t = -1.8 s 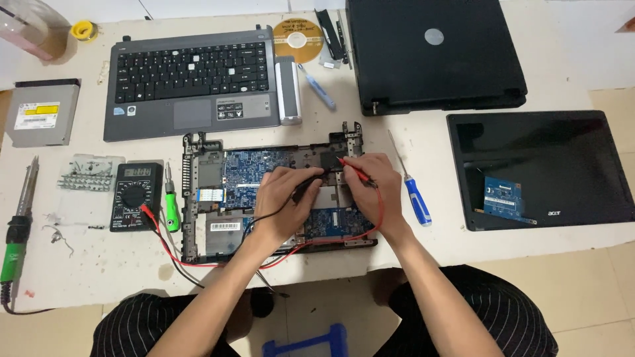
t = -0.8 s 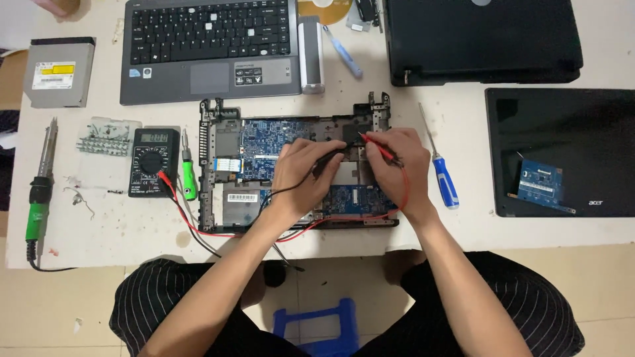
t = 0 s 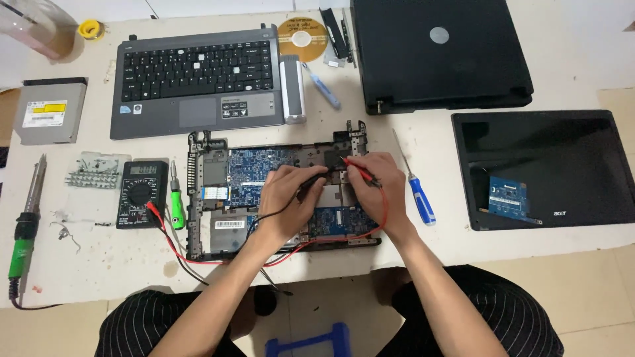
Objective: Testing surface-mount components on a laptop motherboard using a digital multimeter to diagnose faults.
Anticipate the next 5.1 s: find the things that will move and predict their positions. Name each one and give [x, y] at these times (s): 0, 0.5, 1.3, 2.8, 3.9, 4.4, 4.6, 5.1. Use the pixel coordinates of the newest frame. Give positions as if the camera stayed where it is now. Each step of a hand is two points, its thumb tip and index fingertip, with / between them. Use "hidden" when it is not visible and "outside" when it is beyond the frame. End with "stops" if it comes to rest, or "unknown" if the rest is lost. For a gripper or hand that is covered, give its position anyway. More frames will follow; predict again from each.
red multimeter probe: [363, 173] [363, 173] [361, 174] [353, 217] [353, 221] stops
black multimeter probe: [313, 179] [313, 179] [313, 179] [280, 211] [284, 212] [284, 216] [285, 215] [287, 210]
left hand: [321, 178]/[325, 168] [322, 179]/[324, 168] [322, 179]/[324, 169] [295, 206]/[300, 208] [296, 209]/[301, 212] stops
right hand: [349, 166]/[347, 159] [350, 166]/[346, 159] [349, 166]/[345, 160] [334, 216]/[329, 213] [338, 216]/[335, 218] stops

